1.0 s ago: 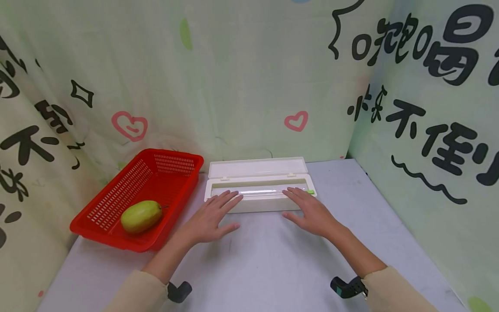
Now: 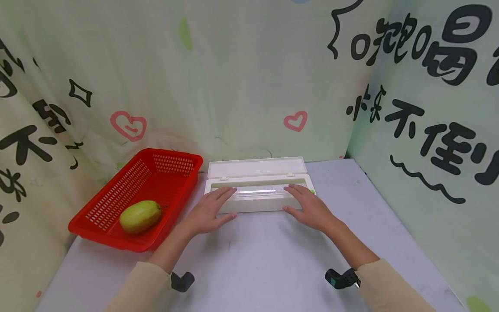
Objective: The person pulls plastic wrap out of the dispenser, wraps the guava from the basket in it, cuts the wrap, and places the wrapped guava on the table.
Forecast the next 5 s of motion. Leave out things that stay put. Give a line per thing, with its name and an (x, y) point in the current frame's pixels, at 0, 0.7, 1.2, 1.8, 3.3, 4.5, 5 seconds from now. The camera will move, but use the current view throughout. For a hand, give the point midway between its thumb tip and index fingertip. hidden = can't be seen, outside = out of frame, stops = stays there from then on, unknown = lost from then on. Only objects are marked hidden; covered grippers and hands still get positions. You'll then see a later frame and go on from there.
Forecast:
left hand: (243, 202) (238, 199) (234, 197) (234, 195) (232, 188) stops
right hand: (290, 197) (292, 194) (293, 192) (294, 190) (295, 185) stops

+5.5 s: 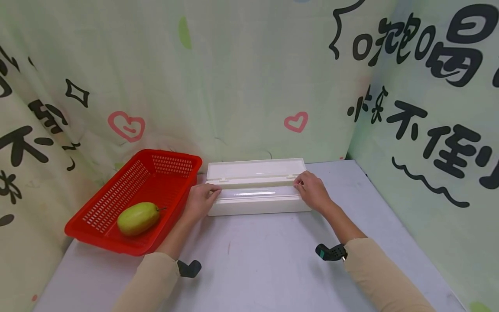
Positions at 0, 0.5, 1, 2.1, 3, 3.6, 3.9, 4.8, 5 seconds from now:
left hand: (229, 188) (228, 187) (227, 187) (225, 185) (223, 184) stops

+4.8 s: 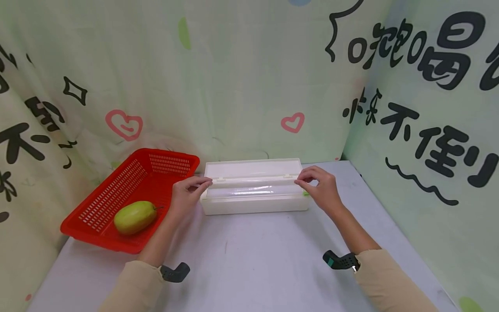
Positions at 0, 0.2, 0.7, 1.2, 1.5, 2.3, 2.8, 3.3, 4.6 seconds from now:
right hand: (302, 180) (302, 179) (302, 179) (304, 180) (305, 180) (305, 183) (307, 184) (311, 182) (314, 184)

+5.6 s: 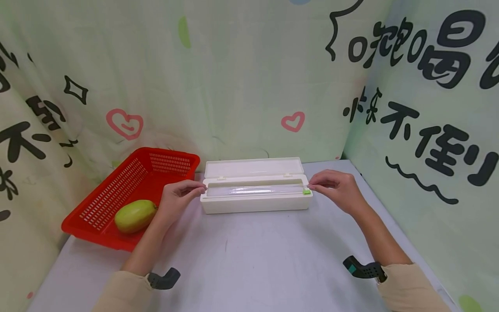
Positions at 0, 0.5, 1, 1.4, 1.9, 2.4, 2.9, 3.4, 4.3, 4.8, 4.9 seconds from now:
right hand: (315, 185) (317, 185) (319, 184) (316, 188) (318, 189) (320, 189) (320, 184) (322, 187) (324, 183) stops

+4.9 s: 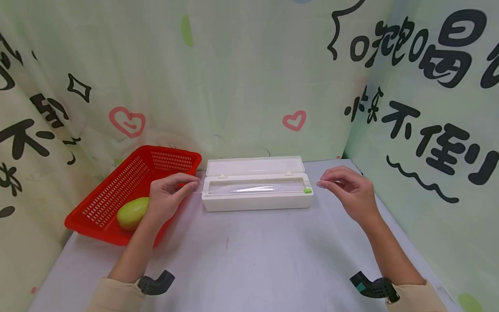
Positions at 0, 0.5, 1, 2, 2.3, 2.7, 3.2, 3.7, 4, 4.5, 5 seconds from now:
clear plastic wrap: (257, 187) (258, 187) (258, 187) (259, 189) (259, 189) (259, 189) (260, 191) (260, 192) (260, 193) stops
left hand: (204, 180) (202, 180) (200, 181) (195, 185) (194, 185) (192, 187) (190, 188) (185, 190) (183, 191) (178, 194) (173, 195)
right hand: (327, 182) (329, 182) (332, 182) (338, 184) (341, 185) (343, 188) (348, 192) (352, 197) (354, 199) (361, 203) (365, 208)

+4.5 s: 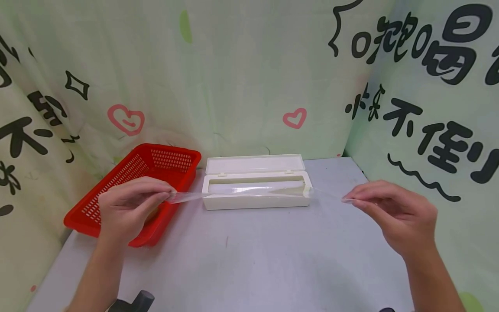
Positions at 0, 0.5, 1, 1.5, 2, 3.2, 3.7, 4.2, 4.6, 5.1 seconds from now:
clear plastic wrap: (259, 194) (259, 196) (260, 199) (261, 199) (258, 200) (257, 206) (257, 210) (259, 214) (259, 217) (259, 219)
left hand: (176, 193) (171, 195) (170, 196) (173, 194) (179, 192) (197, 205) (201, 209) (204, 214) (204, 218) (205, 222)
right hand: (362, 203) (366, 208) (370, 211) (364, 204) (353, 198) (334, 202) (333, 209) (333, 212) (333, 217) (333, 221)

